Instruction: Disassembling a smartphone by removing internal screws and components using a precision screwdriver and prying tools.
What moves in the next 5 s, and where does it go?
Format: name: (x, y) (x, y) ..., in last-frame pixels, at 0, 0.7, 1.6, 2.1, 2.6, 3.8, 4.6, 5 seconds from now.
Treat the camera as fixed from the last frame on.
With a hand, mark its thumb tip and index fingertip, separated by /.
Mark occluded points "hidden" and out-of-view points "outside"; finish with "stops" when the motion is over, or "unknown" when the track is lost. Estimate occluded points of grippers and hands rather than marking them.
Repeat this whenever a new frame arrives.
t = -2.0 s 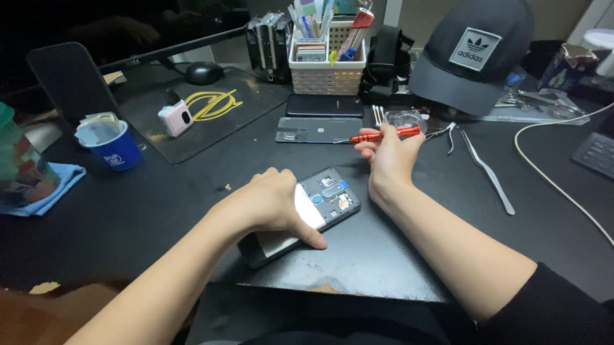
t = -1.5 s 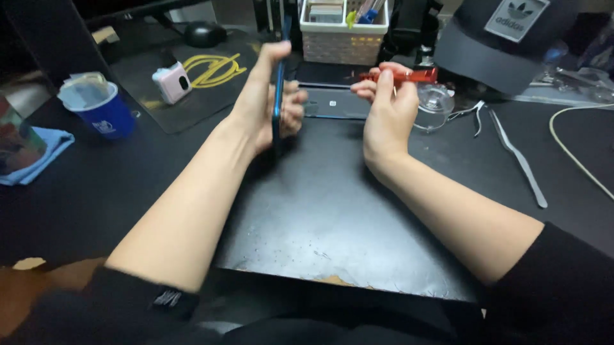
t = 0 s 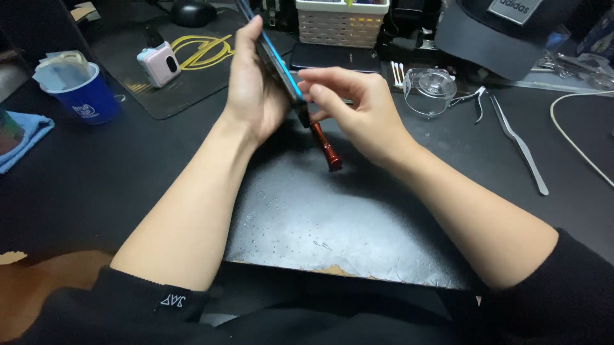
smartphone body with screen and battery: (272, 62) (276, 66) (276, 66) (279, 66) (267, 58) (268, 59) (250, 66) (255, 64)
black phone midframe with blue edges: (276, 60) (283, 57) (282, 58) (285, 58) (276, 54) (272, 57) (255, 64) (261, 60)
left hand: (259, 17)/(296, 33) (261, 25)/(243, 13) (262, 32)/(218, 30) (283, 61)/(222, 30) (283, 66)/(248, 22) (283, 78)/(245, 26) (276, 87)/(225, 46) (281, 84)/(225, 42)
right hand: (311, 89)/(296, 79) (314, 95)/(292, 77) (310, 96)/(296, 110) (320, 100)/(302, 108) (316, 107)/(308, 118) (328, 109)/(298, 105) (307, 111)/(296, 104) (304, 114)/(296, 106)

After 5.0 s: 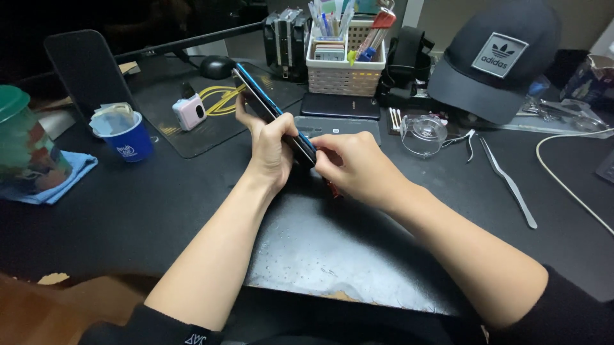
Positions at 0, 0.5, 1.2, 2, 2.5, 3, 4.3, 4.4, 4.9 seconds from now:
smartphone body with screen and battery: (272, 115) (272, 117) (275, 126) (274, 128) (278, 130) (283, 129) (272, 114) stops
black phone midframe with blue edges: (276, 111) (276, 112) (276, 123) (277, 125) (280, 125) (285, 122) (275, 114) stops
left hand: (293, 130)/(246, 96) (291, 129)/(246, 95) (268, 118)/(266, 116) (263, 120)/(268, 117) (265, 123)/(276, 118) (263, 129)/(286, 98) (295, 121)/(276, 80) (295, 122)/(276, 79) (255, 115)/(306, 67)
right hand: (313, 156)/(306, 149) (319, 153)/(307, 139) (313, 149)/(301, 134) (314, 157)/(300, 138) (321, 157)/(300, 139) (327, 143)/(300, 127) (322, 153)/(299, 142) (321, 153)/(300, 140) (330, 107)/(325, 111)

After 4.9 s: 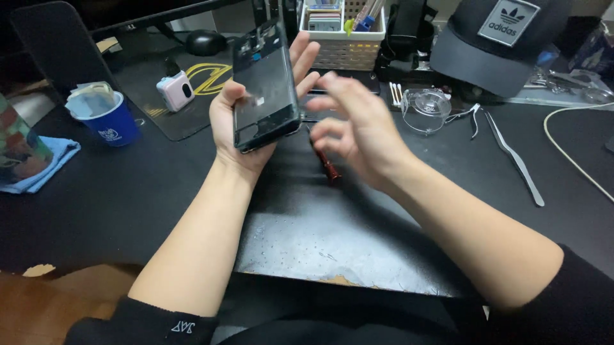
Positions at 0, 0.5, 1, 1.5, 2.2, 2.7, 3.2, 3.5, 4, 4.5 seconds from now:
smartphone body with screen and battery: (264, 88) (275, 87) (271, 80) (280, 95) (290, 88) (292, 83) (302, 93) (316, 107) (320, 108) (309, 101)
black phone midframe with blue edges: (264, 86) (274, 85) (270, 78) (283, 94) (293, 88) (295, 83) (317, 97) hidden hidden hidden
left hand: (242, 91)/(298, 36) (255, 98)/(315, 48) (257, 96)/(309, 47) (286, 90)/(302, 82) (309, 97)/(293, 99) (317, 83)/(303, 91) (334, 114)/(273, 81) (334, 139)/(290, 80) (335, 144)/(300, 66) (327, 137)/(282, 61)
right hand: (325, 80)/(319, 86) (352, 63)/(341, 62) (347, 67)/(336, 66) (335, 92)/(324, 84) (308, 115)/(291, 101) (296, 139)/(289, 97) (338, 96)/(329, 86) (348, 96)/(342, 96) (355, 108)/(348, 112) (368, 101)/(364, 105)

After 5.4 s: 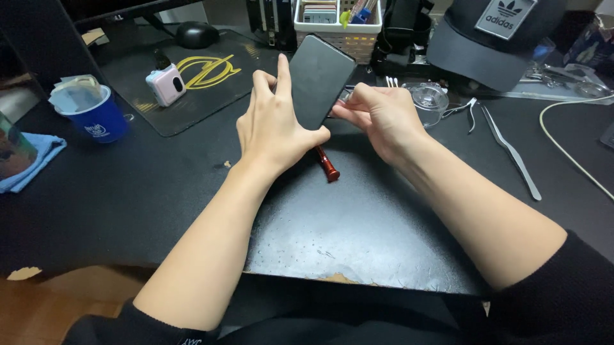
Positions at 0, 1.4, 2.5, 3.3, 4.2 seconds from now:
smartphone body with screen and battery: (307, 96) (244, 106) (273, 90) (294, 101) (297, 117)
black phone midframe with blue edges: hidden hidden (285, 90) (309, 103) (304, 124)
left hand: (328, 132)/(280, 55) (273, 123)/(204, 85) (299, 96)/(276, 102) (315, 114)/(265, 86) (317, 142)/(284, 99)
right hand: (348, 99)/(348, 109) (310, 89)/(312, 89) (295, 60)/(294, 65) (300, 97)/(303, 100) (334, 87)/(334, 82)

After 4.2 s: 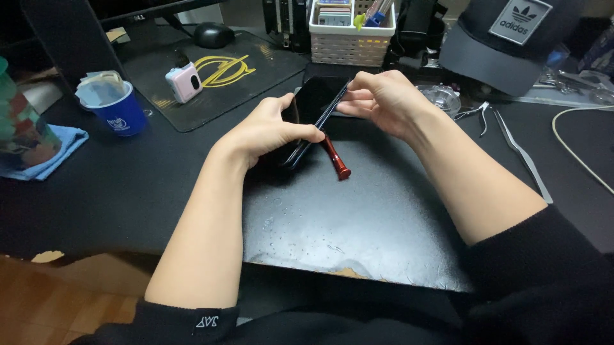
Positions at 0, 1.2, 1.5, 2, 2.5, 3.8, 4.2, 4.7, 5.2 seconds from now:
smartphone body with screen and battery: (311, 117) (308, 111) (291, 91) (261, 79) (300, 109) (314, 144) (315, 152) (295, 147) (246, 143)
black phone midframe with blue edges: (318, 124) (314, 116) (296, 94) (262, 77) (301, 107) (317, 134) (321, 129) (401, 25) (441, 51)
red precision screwdriver: (333, 154) (333, 154) (333, 154) (351, 157) (390, 117) (402, 123) (404, 120) (422, 78) (403, 102)
left hand: (331, 141)/(299, 99) (317, 127)/(303, 112) (297, 81)/(305, 97) (238, 52)/(289, 69) (281, 70)/(332, 87) (298, 114)/(304, 128) (297, 103)/(308, 123) (283, 135)/(289, 128) (232, 137)/(227, 132)
right hand: (348, 88)/(347, 84) (347, 72)/(339, 81) (344, 66)/(331, 78) (323, 140)/(335, 142) (355, 71)/(362, 89) (364, 106)/(361, 117) (367, 99)/(362, 106) (421, 26)/(419, 36) (437, 21)/(409, 52)

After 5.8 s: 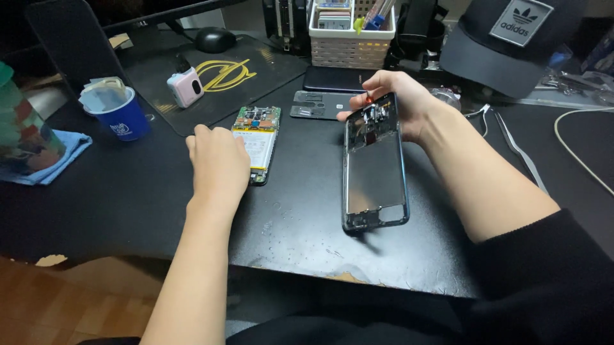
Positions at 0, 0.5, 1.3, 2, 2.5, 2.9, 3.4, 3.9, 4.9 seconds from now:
black phone midframe with blue edges: (374, 165) (359, 224) (329, 138) stops
red precision screwdriver: (369, 98) (371, 122) (386, 22) (411, 78) (405, 76) (385, 88) (384, 91) (375, 94) (381, 95)
left hand: (236, 141)/(226, 140) (411, 171)/(326, 123) (357, 156)/(369, 145) (366, 153)/(351, 134) (363, 154)/(353, 136) (361, 156)/(355, 138) stops
right hand: (368, 81)/(352, 96) (367, 93)/(346, 95) (392, 46)/(385, 40) (369, 86)/(401, 78) (396, 67)/(400, 78) (375, 83)/(401, 59) (374, 85)/(398, 63) (360, 102)/(384, 61) (365, 107)/(391, 61)

